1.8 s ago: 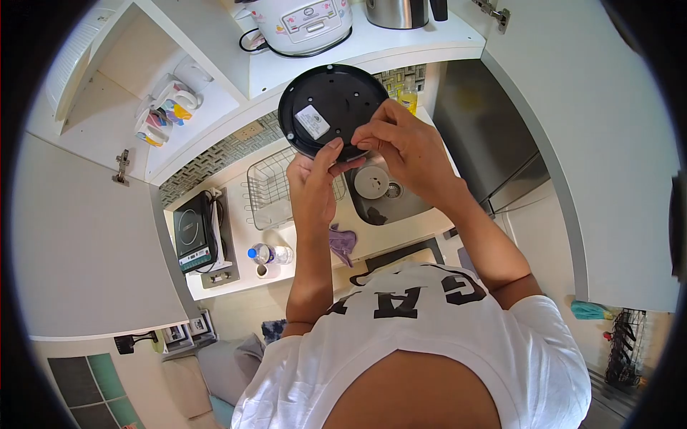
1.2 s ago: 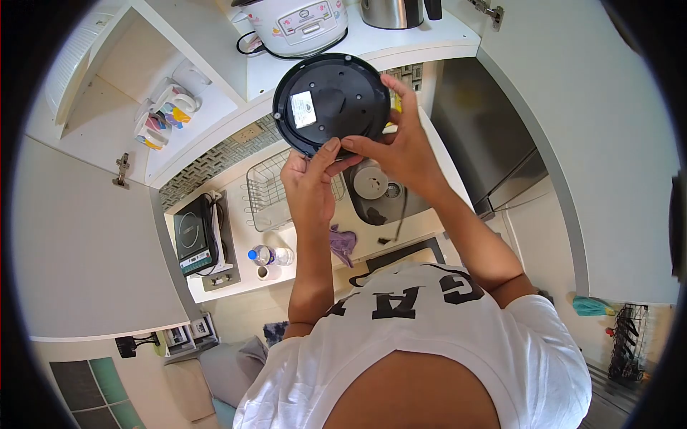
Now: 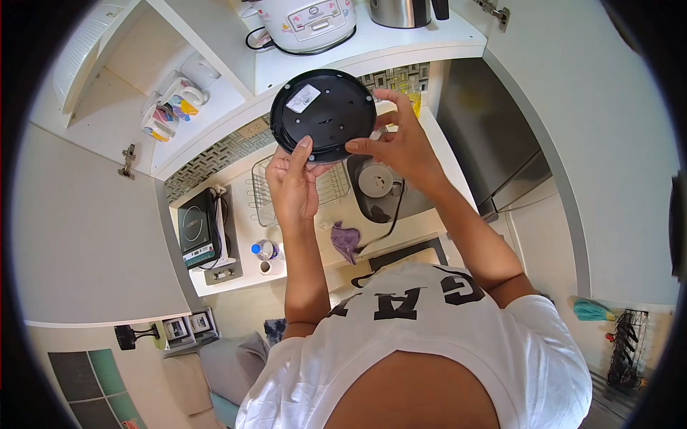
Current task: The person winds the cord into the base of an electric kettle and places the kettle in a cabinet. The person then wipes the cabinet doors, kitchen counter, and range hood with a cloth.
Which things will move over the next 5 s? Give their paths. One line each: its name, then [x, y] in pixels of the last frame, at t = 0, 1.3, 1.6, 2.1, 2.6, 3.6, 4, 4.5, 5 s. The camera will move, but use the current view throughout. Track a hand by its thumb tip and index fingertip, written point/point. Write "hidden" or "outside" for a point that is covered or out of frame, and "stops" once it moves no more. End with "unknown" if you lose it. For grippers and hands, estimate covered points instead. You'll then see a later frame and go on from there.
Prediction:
round black kettle base with cord: [323, 115] [327, 119] [331, 120] [335, 129] [309, 116] [331, 108] [306, 109] [311, 115] [312, 115]
left hand: [307, 137]/[307, 130] [315, 150]/[308, 135] [304, 137]/[300, 121] [320, 143]/[307, 117] [294, 133]/[270, 113] [333, 139]/[317, 122] [301, 138]/[290, 126] [311, 143]/[300, 130] [314, 145]/[304, 129]
right hand: [350, 149]/[367, 107] [380, 146]/[393, 84] [361, 155]/[360, 108] [360, 165]/[365, 105] [373, 142]/[375, 135] [344, 141]/[370, 107] [379, 130]/[382, 126] [377, 126]/[385, 128] [386, 122]/[392, 122]

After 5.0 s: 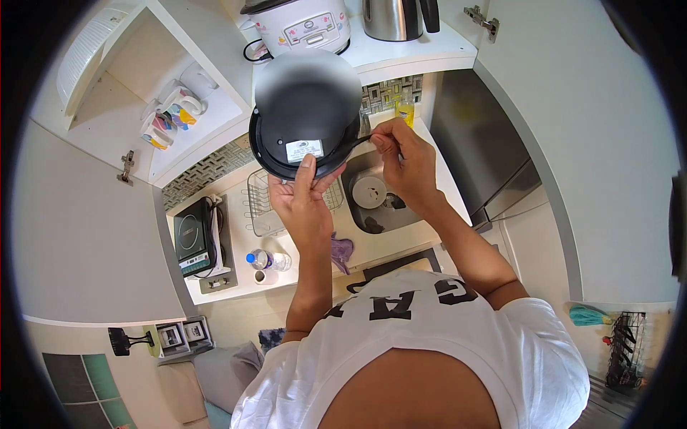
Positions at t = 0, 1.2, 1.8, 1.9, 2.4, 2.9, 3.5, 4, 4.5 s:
round black kettle base with cord: [305, 128] [320, 132] [323, 105] [329, 105] [324, 110] [350, 61] [422, 16] [429, 53] [391, 63]
stainless steel electric kettle: [395, 18] [395, 18] [395, 18] [395, 18] [395, 18] [395, 18] [395, 18] [395, 18] outside
left hand: [307, 156]/[297, 141] [331, 151]/[321, 135] [338, 146]/[309, 124] [341, 145]/[315, 121] [339, 142]/[326, 121] [395, 169]/[400, 170] [412, 95]/[364, 58] [402, 62]/[398, 53] [356, 67]/[345, 57]
right hand: [376, 135]/[381, 134] [373, 145]/[374, 134] [374, 126]/[386, 88] [375, 133]/[379, 96] [369, 135]/[361, 93] [385, 98]/[388, 68] [426, 41]/[431, 35] [419, 72]/[431, 63] outside

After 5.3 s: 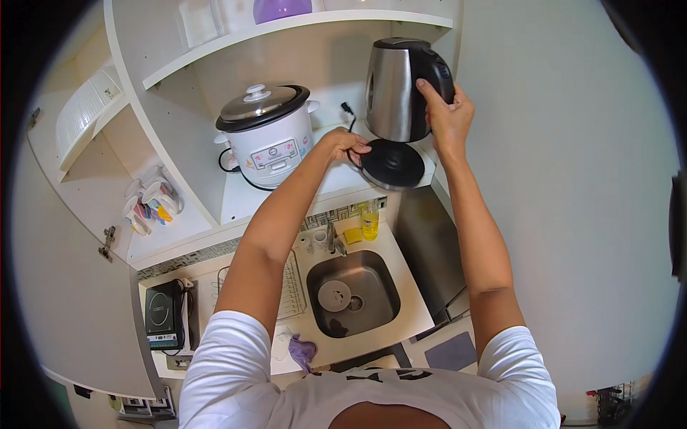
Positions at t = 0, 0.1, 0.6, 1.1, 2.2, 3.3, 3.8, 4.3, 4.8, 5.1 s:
round black kettle base with cord: [392, 163] [388, 161] [372, 161] [369, 164] [356, 153] [362, 152] [363, 152] [359, 154] [360, 155] [346, 148]
stainless steel electric kettle: [400, 91] [394, 98] [375, 116] [370, 121] [355, 112] [361, 108] stops
left hand: [370, 147]/[370, 142] [366, 144]/[366, 143] [341, 142]/[337, 144] [340, 153]/[324, 142] [251, 330]/[238, 312] [337, 138]/[314, 120] [331, 134]/[326, 123] [322, 113]/[321, 114] [337, 112]/[336, 113] [326, 105]/[333, 106]
right hand: [422, 81]/[428, 86] [414, 85]/[420, 91] [407, 101]/[414, 106] [414, 98]/[427, 79] [399, 82]/[410, 64] [362, 131]/[390, 106] [366, 132]/[382, 111] stops

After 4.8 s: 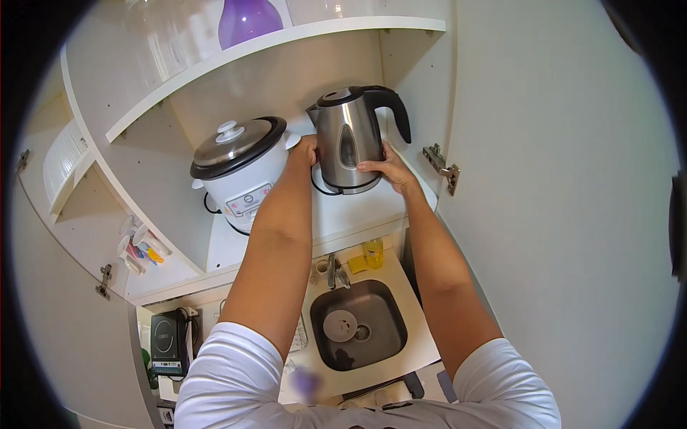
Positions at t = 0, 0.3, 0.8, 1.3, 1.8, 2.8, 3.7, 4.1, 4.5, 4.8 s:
round black kettle base with cord: [352, 189] [335, 184] [335, 184] hidden hidden hidden hidden hidden hidden hidden
stainless steel electric kettle: [349, 139] [348, 140] [334, 162] stops
purple cleaning cloth: [306, 383] [306, 383] [305, 383] [304, 383] [296, 386] [120, 390] hidden hidden [70, 283] hidden
white cabinet door: [77, 330] [77, 330] [77, 330] [77, 330] [77, 330] hidden [51, 203] [67, 198] [78, 192] [89, 191]
left hand: [328, 139]/[327, 140] [316, 132]/[324, 131] [335, 220]/[326, 200] [304, 372]/[299, 367] [299, 379]/[301, 377] unknown
right hand: [359, 165]/[369, 139] [358, 165]/[369, 137] [367, 160]/[390, 143] [321, 344]/[321, 342] [328, 365]/[330, 362] [119, 385]/[121, 366] [59, 258]/[50, 249] unknown

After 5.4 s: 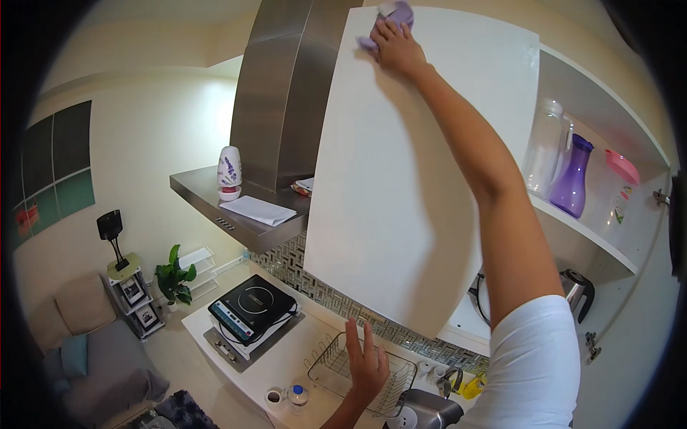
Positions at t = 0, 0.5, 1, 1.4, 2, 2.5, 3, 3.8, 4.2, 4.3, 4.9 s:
purple cleaning cloth: [390, 24] [370, 208] [379, 215] [455, 16] [527, 47] [519, 52] [368, 290] [415, 332] [429, 292] [417, 330] [450, 364]
left hand: [379, 346]/[365, 322] [378, 352]/[363, 328] [387, 353]/[375, 327] [412, 359]/[403, 334] [429, 347]/[420, 320] [446, 339]/[433, 307] [407, 380]/[396, 360] [428, 401]/[419, 378] [442, 397]/[434, 374] [438, 397]/[430, 373] [469, 410]/[467, 387]
right hand: [371, 56]/[366, 41] [376, 218]/[365, 207] [395, 224]/[382, 212] [448, 14]/[456, 6] [512, 58]/[520, 42] [510, 53]/[521, 36] [378, 309]/[368, 289] [425, 344]/[416, 331] [440, 316]/[431, 298] [430, 343]/[417, 330] [457, 367]/[454, 362]

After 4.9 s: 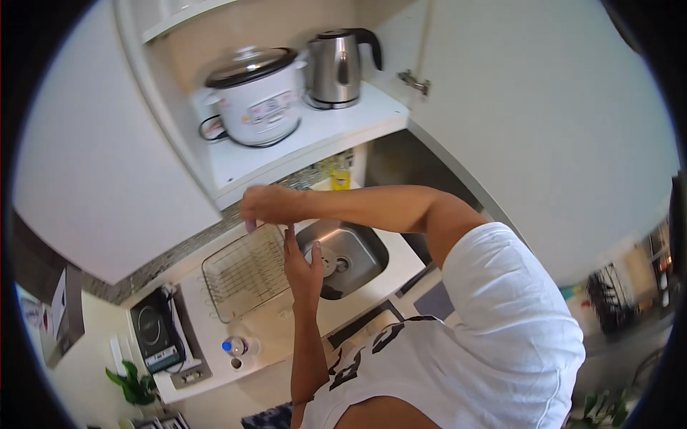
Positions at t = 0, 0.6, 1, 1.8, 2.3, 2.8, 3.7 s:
purple cleaning cloth: [251, 223] [480, 172] hidden hidden hidden hidden hidden
white cabinet door: [547, 129] [561, 82] [576, 70] [594, 67] [596, 76] [598, 61] hidden
left hand: [317, 241]/[292, 224] [466, 175]/[488, 182] [479, 174]/[490, 184] [469, 180]/[484, 187] [455, 182]/[469, 188] [431, 185]/[445, 188] [232, 183]/[204, 162]
right hand: [260, 217]/[252, 218] [493, 188]/[483, 170] unknown

